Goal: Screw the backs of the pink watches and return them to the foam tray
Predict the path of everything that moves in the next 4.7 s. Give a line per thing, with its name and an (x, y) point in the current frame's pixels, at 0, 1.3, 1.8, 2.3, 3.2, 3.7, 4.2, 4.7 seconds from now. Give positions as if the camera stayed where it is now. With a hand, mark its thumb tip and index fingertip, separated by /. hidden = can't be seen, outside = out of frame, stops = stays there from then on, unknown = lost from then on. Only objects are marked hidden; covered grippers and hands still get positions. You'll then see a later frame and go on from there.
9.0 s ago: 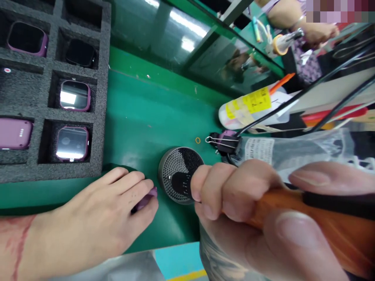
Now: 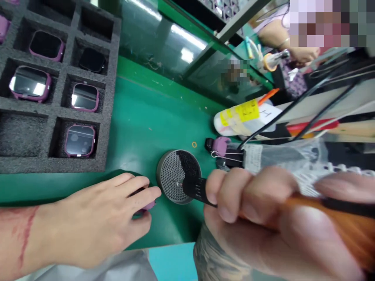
orange and black electric screwdriver: hidden hidden hidden (274, 207) (262, 222) (272, 221) (284, 219) (297, 217)
left hand: (133, 217)/(140, 217) (145, 207)/(149, 204) (144, 206)/(143, 206) (138, 215)/(143, 219) (143, 207)/(150, 206) (147, 206)/(148, 204) (147, 206)/(143, 208) (129, 216)/(139, 223)

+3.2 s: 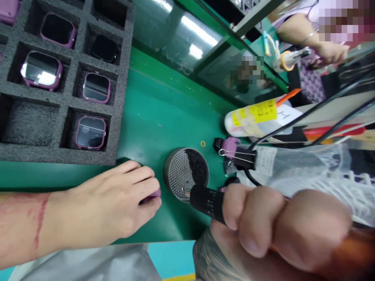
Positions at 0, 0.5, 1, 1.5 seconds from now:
orange and black electric screwdriver: (287, 230) (301, 230) (317, 229) (336, 229)
left hand: (150, 204)/(157, 203) (153, 203)/(154, 201) (154, 203)/(149, 204) (136, 212)/(145, 219)

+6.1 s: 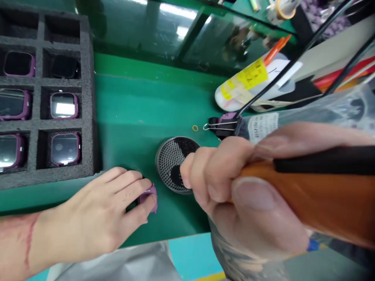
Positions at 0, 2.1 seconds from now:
pink smartwatch body: (148, 198) (153, 208)
left hand: (146, 208)/(154, 199) (146, 215)/(148, 212)

